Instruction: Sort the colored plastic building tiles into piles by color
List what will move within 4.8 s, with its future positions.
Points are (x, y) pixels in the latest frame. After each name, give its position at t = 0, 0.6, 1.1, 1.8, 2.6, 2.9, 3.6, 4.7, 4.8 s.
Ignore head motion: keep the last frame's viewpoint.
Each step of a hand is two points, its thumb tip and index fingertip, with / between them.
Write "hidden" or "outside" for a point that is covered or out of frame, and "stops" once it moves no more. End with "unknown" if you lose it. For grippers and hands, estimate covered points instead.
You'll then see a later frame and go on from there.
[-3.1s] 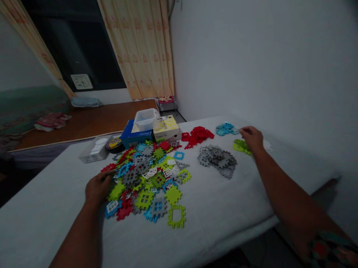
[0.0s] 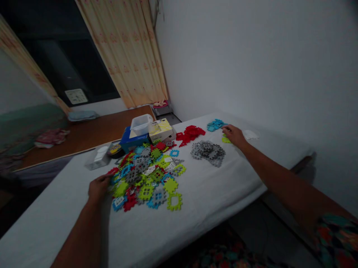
lime green window tile: (179, 170) (179, 170) (176, 170) (175, 163) (228, 137) (225, 138) stops
gray triangle tile: hidden hidden hidden (178, 175) (178, 175) (178, 175) (177, 160) (198, 161) (198, 161)
right hand: (225, 131)/(223, 130) (185, 175)/(178, 167) (181, 173)/(177, 167) (180, 163)/(176, 161) (234, 132)/(235, 131) (194, 154)/(190, 152) (183, 163)/(181, 157) (175, 191)/(166, 184) (174, 194)/(165, 185)

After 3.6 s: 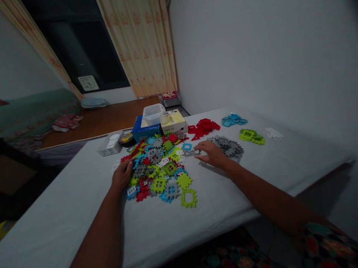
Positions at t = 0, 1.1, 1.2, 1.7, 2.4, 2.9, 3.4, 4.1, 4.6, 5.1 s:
lime green solid square tile: (184, 181) (184, 183) (184, 183) (190, 170) (249, 133) stops
gray triangle tile: (191, 153) (213, 156) stops
small white lattice tile: hidden hidden hidden hidden hidden hidden hidden (183, 157) (233, 142) (270, 131)
right hand: (197, 158)/(194, 151) (188, 185)/(179, 177) (188, 188)/(178, 179) (194, 169)/(191, 166) (255, 130)/(255, 128) (243, 128)/(239, 124) (183, 163)/(178, 152) (187, 153)/(183, 153) unknown

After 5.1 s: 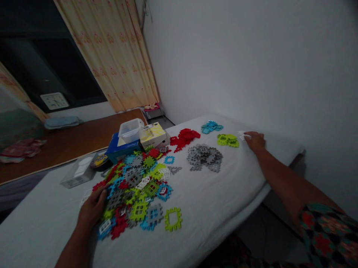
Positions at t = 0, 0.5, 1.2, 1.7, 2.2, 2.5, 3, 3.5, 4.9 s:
small white tile: hidden hidden (164, 176) (217, 134) (249, 134) (246, 138) stops
right hand: (243, 137)/(243, 135) (235, 131)/(233, 128) (169, 178)/(165, 174) (216, 135)/(216, 135) (253, 137)/(252, 136) (255, 134)/(253, 131) (171, 175)/(167, 169) (168, 175)/(167, 175) (209, 141)/(207, 140)

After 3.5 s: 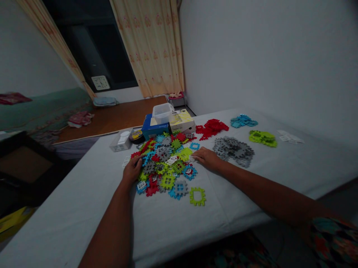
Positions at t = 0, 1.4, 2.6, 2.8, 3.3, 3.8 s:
small white tile: hidden (192, 157) (285, 131) (287, 134) (297, 139) (297, 139)
right hand: (194, 157)/(192, 158) (242, 133)/(239, 131) (286, 129)/(287, 130) (290, 134)/(291, 136) (275, 127)/(273, 124) unknown

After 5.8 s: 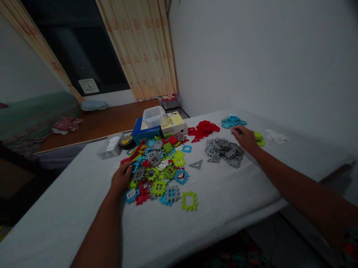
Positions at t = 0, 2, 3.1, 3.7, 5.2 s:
small white tile: hidden (181, 163) (257, 125) hidden (272, 133)

